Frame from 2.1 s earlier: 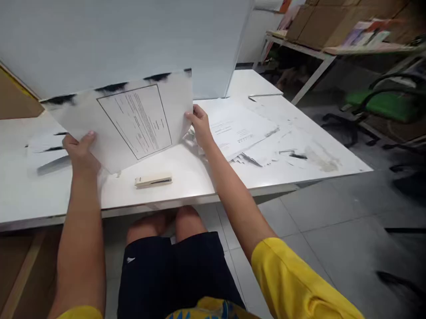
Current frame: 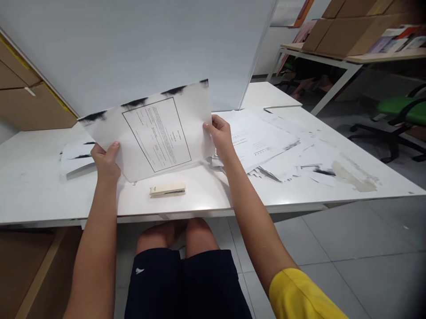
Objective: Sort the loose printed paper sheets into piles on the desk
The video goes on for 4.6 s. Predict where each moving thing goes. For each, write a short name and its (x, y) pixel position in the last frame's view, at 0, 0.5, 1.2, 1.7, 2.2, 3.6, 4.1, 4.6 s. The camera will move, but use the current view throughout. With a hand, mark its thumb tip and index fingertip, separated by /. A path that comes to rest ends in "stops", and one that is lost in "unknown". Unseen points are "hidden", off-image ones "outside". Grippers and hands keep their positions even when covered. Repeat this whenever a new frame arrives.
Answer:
printed paper set with rectangular border: (154, 133) (156, 134) (163, 140) (249, 193) (248, 210) (245, 210) (244, 176) (242, 146)
left hand: (121, 143)/(114, 142) (122, 143)/(116, 142) (124, 139)/(118, 133) (152, 149)/(154, 143) (192, 165)/(191, 155) (193, 174)/(200, 165) (187, 173)/(191, 166) (187, 170)/(191, 166)
right hand: (203, 122)/(202, 122) (203, 123)/(201, 122) (210, 129)/(209, 122) (297, 203)/(301, 194) (294, 217)/(296, 206) (287, 210)/(290, 202) unknown

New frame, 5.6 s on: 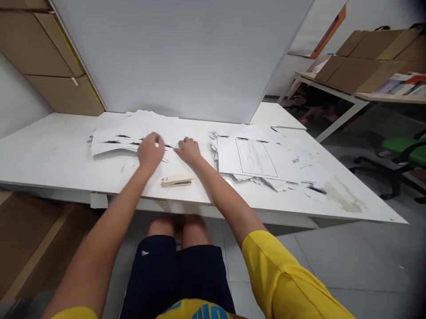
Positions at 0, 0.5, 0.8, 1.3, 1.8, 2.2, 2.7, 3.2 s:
left hand: (158, 141)/(161, 140) (145, 147)/(138, 141) (146, 148)/(134, 137) (142, 144)/(132, 135) (146, 145)/(140, 141) (133, 141)/(118, 139) (139, 143)/(126, 134) (141, 141)/(125, 133)
right hand: (175, 149)/(179, 146) (171, 152)/(178, 140) (173, 152)/(179, 141) (172, 154)/(176, 141) (170, 154)/(174, 139) (165, 150)/(168, 142) (154, 145)/(160, 138) (154, 147)/(157, 139)

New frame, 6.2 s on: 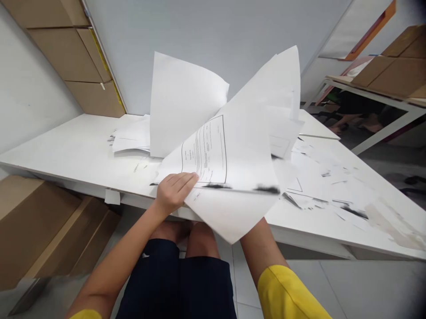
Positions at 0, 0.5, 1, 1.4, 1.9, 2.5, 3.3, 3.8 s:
bundle of loose white sheets: (223, 146) (226, 133) (211, 65) (180, 70) (175, 77) (176, 83) (174, 86) (170, 85)
left hand: (192, 185)/(205, 178) (208, 180)/(235, 171) (172, 128)/(169, 118) (150, 122)/(140, 121) (151, 125)/(141, 123) (153, 128)/(141, 129) stops

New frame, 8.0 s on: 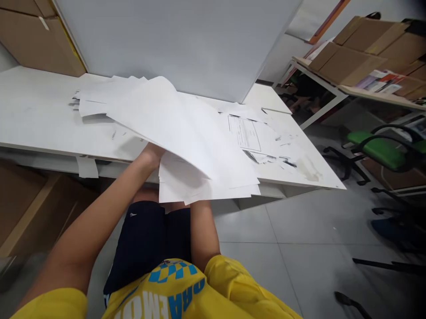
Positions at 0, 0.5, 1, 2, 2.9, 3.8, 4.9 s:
bundle of loose white sheets: hidden (177, 150) (151, 144) (171, 170) (197, 209) (201, 206) (208, 209)

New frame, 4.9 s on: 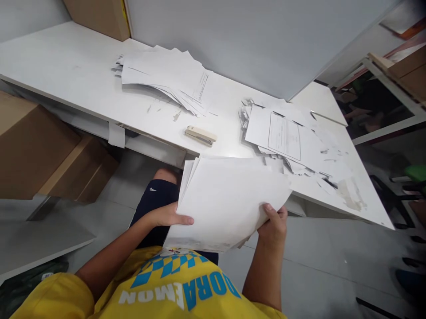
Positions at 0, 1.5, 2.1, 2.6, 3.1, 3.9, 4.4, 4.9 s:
bundle of loose white sheets: (226, 202) (234, 200) (234, 200) (236, 197) (237, 194) (240, 192) (230, 192) (227, 164)
left hand: (194, 223)/(202, 211) (192, 214)/(202, 198) (200, 221)/(208, 206) (198, 218)/(208, 200) (202, 205)/(209, 187) (202, 212)/(209, 195) (199, 216)/(204, 202) (216, 206)/(220, 195)
right hand: (263, 203)/(263, 201) (275, 206)/(279, 192) (275, 206)/(279, 194) (275, 207)/(279, 195) (274, 206)/(279, 194) (276, 208)/(281, 195) (262, 221)/(256, 214) (246, 222)/(228, 212)

